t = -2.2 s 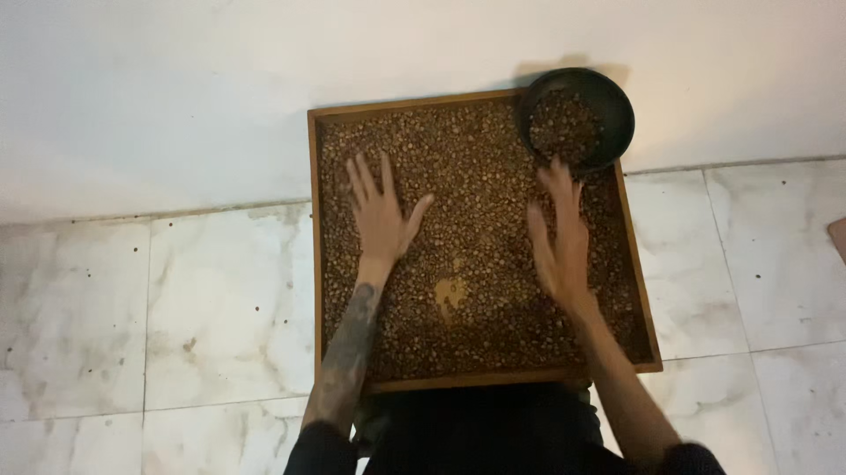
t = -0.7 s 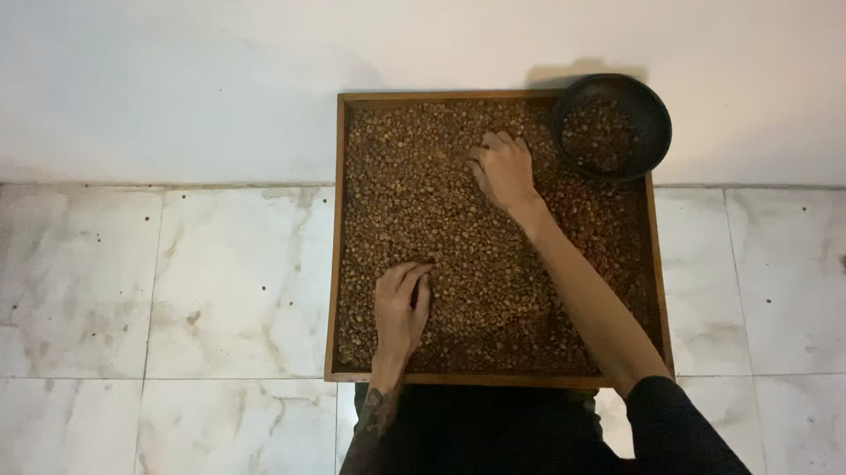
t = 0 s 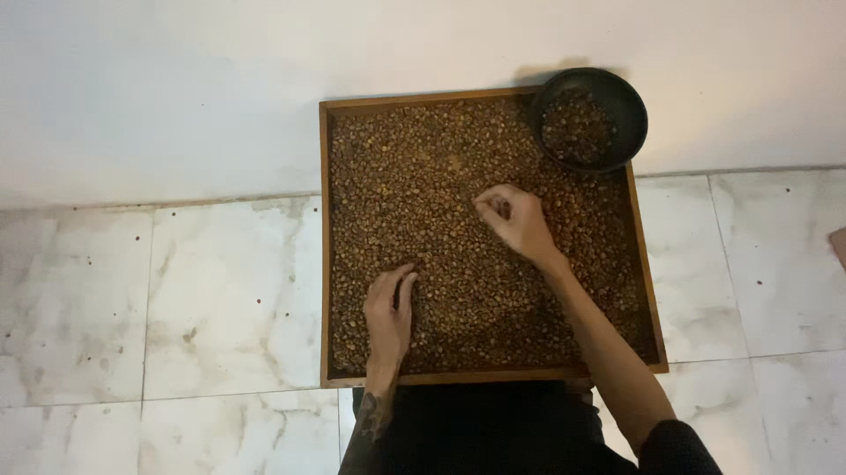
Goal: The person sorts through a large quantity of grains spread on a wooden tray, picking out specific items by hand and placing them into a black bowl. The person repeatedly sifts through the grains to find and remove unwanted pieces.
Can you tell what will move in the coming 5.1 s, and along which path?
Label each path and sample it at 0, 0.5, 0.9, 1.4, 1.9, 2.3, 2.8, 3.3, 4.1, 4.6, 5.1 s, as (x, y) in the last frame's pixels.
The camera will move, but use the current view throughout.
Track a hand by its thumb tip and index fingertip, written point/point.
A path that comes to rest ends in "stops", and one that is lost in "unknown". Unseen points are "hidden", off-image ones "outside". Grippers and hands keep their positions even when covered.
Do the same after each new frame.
left hand: (408, 273)/(415, 269) (419, 258)/(416, 250) (427, 224)/(422, 222) (443, 221)/(442, 214) (480, 258)/(477, 234) (437, 258)/(436, 244) (393, 250)/(421, 258) (407, 260)/(422, 257) (403, 247)/(423, 253) (399, 241)/(397, 231) (448, 292)/(455, 278)
right hand: (479, 206)/(476, 200) (498, 211)/(486, 219) (503, 259)/(493, 259) (479, 231)/(468, 232) (512, 230)/(490, 236) (597, 113)/(578, 110) (480, 178)/(482, 175) (471, 182)/(474, 176) (467, 236)/(468, 234) (472, 261)/(469, 248) (477, 308)/(476, 298)

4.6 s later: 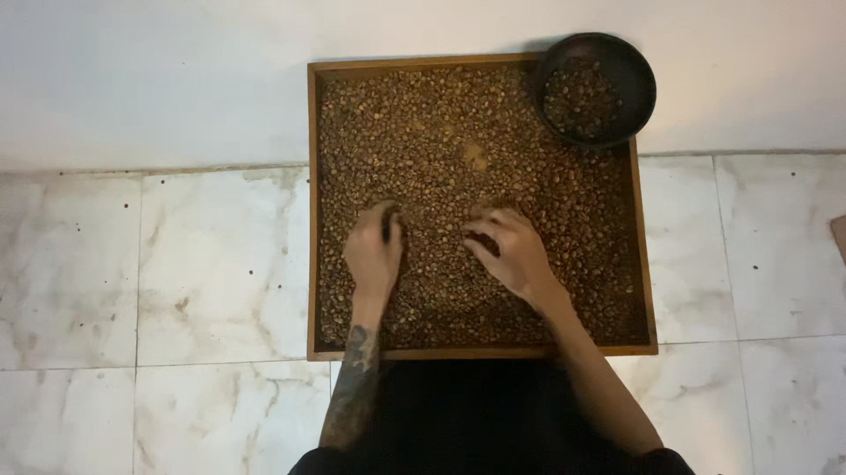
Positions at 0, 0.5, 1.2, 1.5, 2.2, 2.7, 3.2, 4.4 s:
left hand: (391, 216)/(389, 205) (440, 270)/(449, 256) (447, 272)/(448, 258) (382, 243)/(380, 235) (368, 249)/(360, 237) (406, 271)/(406, 259) (422, 297)/(421, 275) (427, 256)/(430, 246)
right hand: (467, 239)/(465, 225) (470, 288)/(470, 278) (514, 249)/(510, 245) (452, 284)/(457, 271) (460, 257)/(463, 249) (481, 242)/(476, 245) (487, 236)/(482, 243) (462, 260)/(437, 261)

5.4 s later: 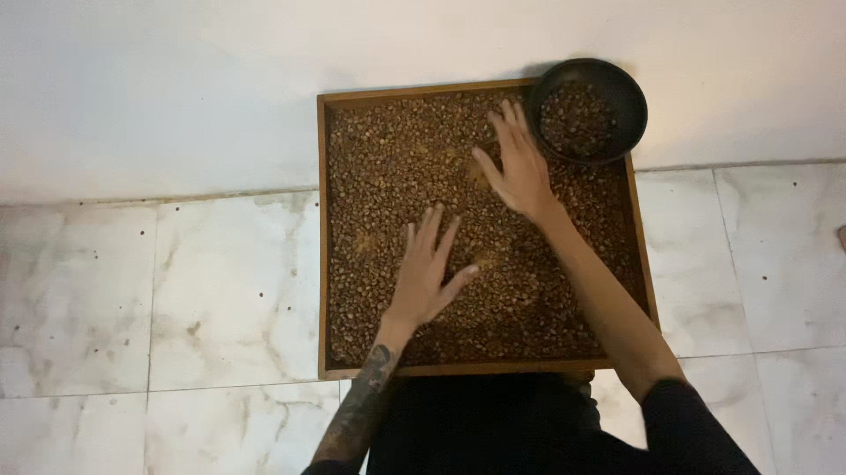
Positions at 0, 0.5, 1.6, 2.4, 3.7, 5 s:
left hand: (481, 269)/(460, 214) (406, 269)/(390, 238) (398, 267)/(382, 239) (564, 263)/(558, 210) (411, 270)/(414, 258) (391, 186)/(386, 174)
right hand: (474, 150)/(487, 113) (410, 257)/(397, 205) (409, 299)/(409, 265) (559, 237)/(570, 201) (472, 234)/(473, 229) (434, 284)/(430, 261)

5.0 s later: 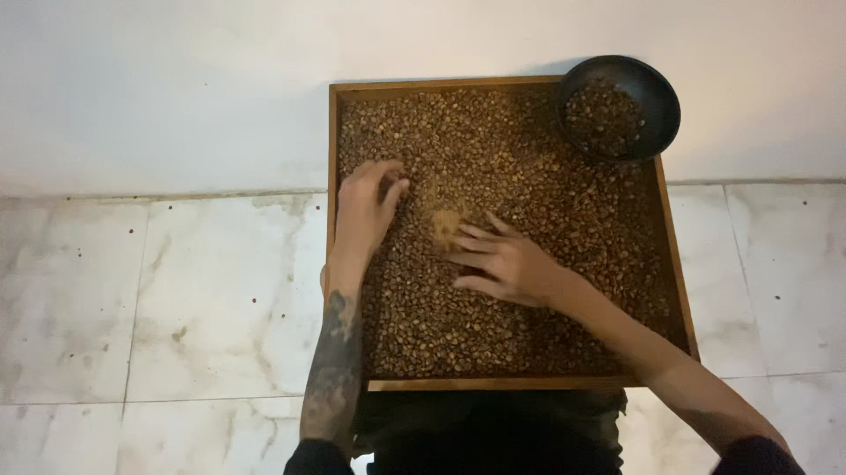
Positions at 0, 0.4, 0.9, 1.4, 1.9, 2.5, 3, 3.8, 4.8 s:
left hand: (406, 178)/(401, 165) (419, 176)/(418, 167) (421, 177)/(413, 171) (421, 177)/(417, 169) (439, 192)/(433, 188) (395, 169)/(411, 169) (413, 179)/(414, 171) (401, 171)/(414, 191) (426, 194)/(421, 209)
right hand: (450, 286)/(445, 261) (458, 186)/(451, 180) (436, 171)/(444, 180) (456, 187)/(450, 180) (455, 192)/(458, 194) (443, 167)/(441, 164) (449, 160)/(447, 161) (450, 236)/(451, 230) (444, 248)/(444, 248)

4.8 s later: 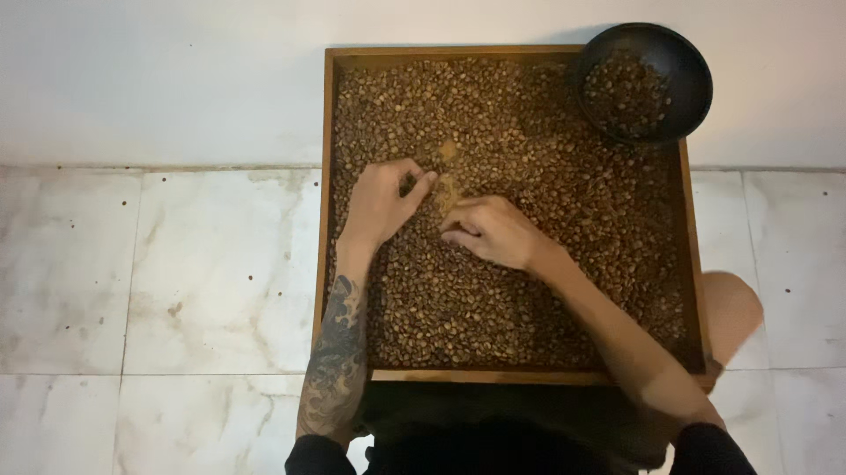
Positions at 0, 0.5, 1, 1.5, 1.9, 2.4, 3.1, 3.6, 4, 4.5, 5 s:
small handful of dark beans: hidden hidden hidden (487, 203) (481, 205) hidden hidden hidden (554, 146) (703, 73) hidden
left hand: (428, 175)/(422, 191) (432, 178)/(424, 191) (434, 178)/(424, 190) (449, 160)/(446, 173) (470, 182)/(501, 182) (432, 148)/(454, 142) (433, 142)/(444, 138) (426, 150)/(423, 142) (417, 143)/(407, 135) (467, 173)/(434, 121) (485, 184)/(464, 135)
right hand: (446, 235)/(446, 234) (443, 231)/(449, 227) (451, 219)/(461, 225) (492, 171)/(472, 188) (484, 170)/(454, 179) (457, 237)/(489, 242) (460, 238)/(491, 240) (504, 171)/(498, 174) (559, 117)/(546, 116) (762, 42)/(724, 19) (585, 207)/(607, 166)

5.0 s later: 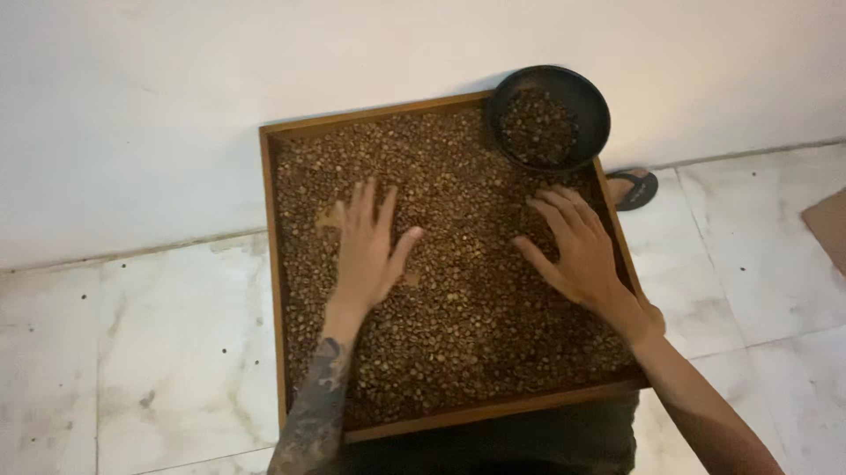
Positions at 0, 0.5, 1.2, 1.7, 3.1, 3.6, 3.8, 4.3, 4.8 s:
left hand: (421, 232)/(395, 189) (389, 214)/(364, 183) (358, 208)/(348, 198) (365, 213)/(354, 210) (353, 216)/(348, 211) (350, 219)/(346, 212) (342, 210)/(346, 208) (346, 220)/(352, 211) (323, 209)/(343, 235)
right hand: (514, 239)/(526, 199) (376, 298)/(371, 228) (413, 212)/(408, 173) (385, 225)/(386, 227) (370, 288)/(365, 282) (386, 265)/(385, 271) (412, 220)/(395, 232) (368, 235)/(380, 244) (367, 285)/(365, 282)

